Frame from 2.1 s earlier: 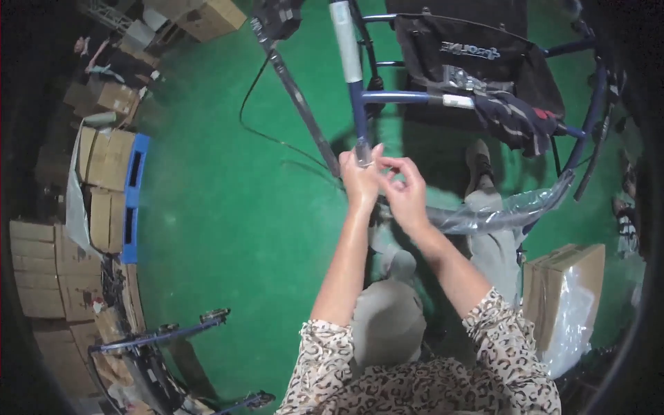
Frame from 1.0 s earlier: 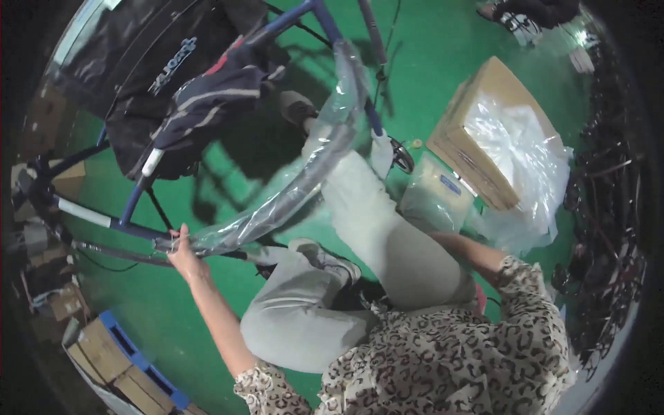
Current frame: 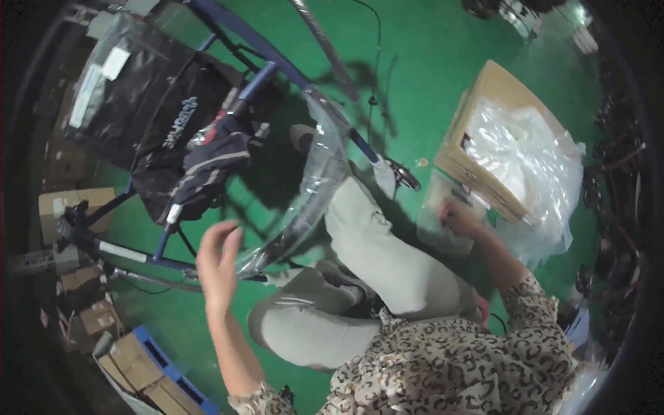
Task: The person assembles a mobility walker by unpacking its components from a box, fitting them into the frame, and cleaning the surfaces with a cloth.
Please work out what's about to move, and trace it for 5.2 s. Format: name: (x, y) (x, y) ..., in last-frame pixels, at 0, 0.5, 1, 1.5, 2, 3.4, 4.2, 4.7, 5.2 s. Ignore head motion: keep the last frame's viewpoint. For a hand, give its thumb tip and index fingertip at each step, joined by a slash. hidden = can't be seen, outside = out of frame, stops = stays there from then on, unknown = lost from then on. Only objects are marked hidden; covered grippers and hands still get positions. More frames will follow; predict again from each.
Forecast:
navy and red striped cloth: (213, 156) (213, 156) (213, 156) (213, 156) (213, 156) (213, 156) (213, 156) (213, 156) (189, 155)
white zip tie: hidden (291, 35) (307, 97) (306, 110) (300, 108) (293, 121) (310, 110) hidden hidden
left hand: (233, 235)/(230, 226) (298, 101)/(298, 94) (299, 101)/(304, 95) (300, 110)/(302, 104) (300, 111)/(300, 104) (280, 120)/(285, 120) (295, 116)/(298, 109) (189, 191)/(197, 168) (130, 254)/(132, 215)
right hand: (446, 211)/(445, 211) (315, 58)/(317, 55) (338, 93)/(332, 87) (310, 123)/(309, 118) (300, 119)/(307, 116) (313, 114)/(310, 102) (320, 110)/(312, 80) (226, 139)/(196, 93) (163, 166)/(174, 152)

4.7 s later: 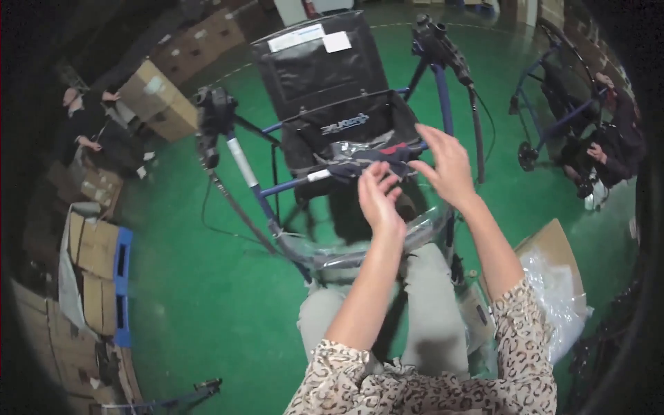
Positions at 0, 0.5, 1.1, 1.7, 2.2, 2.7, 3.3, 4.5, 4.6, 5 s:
blue walker frame: (353, 168) (353, 168) (353, 168) (352, 188) (346, 190) (348, 189) (348, 189) (347, 191) (346, 192) (346, 181)
navy and red striped cloth: (373, 161) (359, 153) (276, 128) (260, 79) (287, 101) (291, 83) (315, 17) (294, 22) outside (332, 9)
left hand: (369, 173)/(378, 165) (268, 169)/(293, 148) (266, 144)/(294, 127) (343, 168)/(332, 160) (341, 167)/(331, 166) (342, 169)/(332, 170) (344, 167)/(335, 166) (347, 168)/(336, 166) (346, 167)/(335, 166) (329, 158)/(323, 153)
right hand: (414, 166)/(421, 128) (356, 144)/(360, 142) (271, 118)/(275, 119) (269, 92)/(264, 85) (298, 103)/(285, 92) (295, 90)/(289, 78) (316, 25)/(308, 13) (303, 23)/(291, 14) (314, 6)/(311, 0) (325, 13)/(337, 6)

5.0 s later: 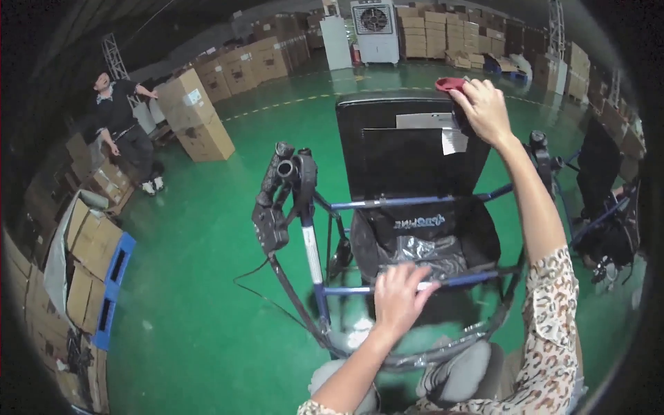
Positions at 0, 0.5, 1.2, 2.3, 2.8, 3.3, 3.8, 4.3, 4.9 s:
black padded walker seat: (413, 147) (425, 231) stops
navy and red striped cloth: (454, 93) (469, 286) (465, 233) (335, 252) (467, 204) (532, 294) (531, 310) (566, 345) (380, 353)
handlebar tube with brake lever: (272, 259) (272, 259) (272, 259) (272, 259) (272, 259) (272, 259) (257, 275) (201, 316) (401, 251)
handlebar tube with brake lever: (544, 176) (544, 176) (544, 176) (544, 176) (544, 176) (544, 176) (569, 256) hidden (288, 349)
left hand: (430, 280)/(423, 272) (297, 292)/(312, 283) (358, 318)/(370, 306) (453, 303)/(445, 288) (440, 301)/(432, 284) (302, 311)/(289, 308) (280, 331)/(295, 341) (236, 375)/(267, 398) outside
right hand: (453, 100)/(462, 93) (468, 306)/(469, 279) (461, 253)/(456, 235) (345, 247)/(335, 236) (469, 215)/(471, 198) (531, 284)/(537, 274) (541, 288)/(538, 279) (569, 327)/(571, 307) (408, 358)/(407, 349)

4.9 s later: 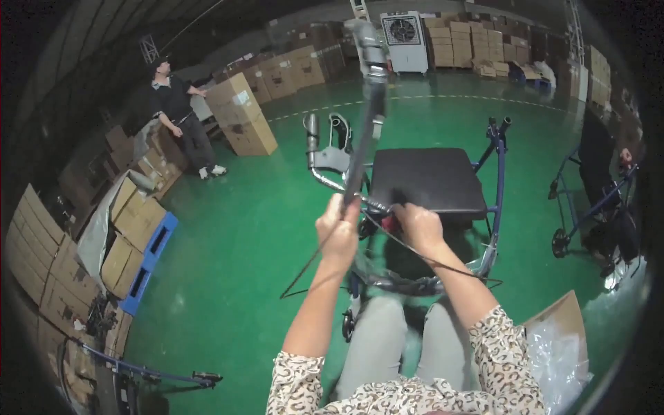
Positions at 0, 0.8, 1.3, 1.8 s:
navy and red striped cloth: (384, 220) (477, 307) (480, 314) (479, 319)
handlebar tube with brake lever: (371, 114) (523, 182) (509, 171) (508, 201)
handlebar tube with brake lever: (334, 186) (358, 205) stops
left hand: (360, 198)/(351, 210) (474, 202)/(463, 197) (460, 189)/(452, 183) (472, 230)/(464, 221)
right hand: (403, 229)/(400, 215) (476, 302)/(478, 285) (482, 313)/(485, 298) (479, 321)/(482, 307)

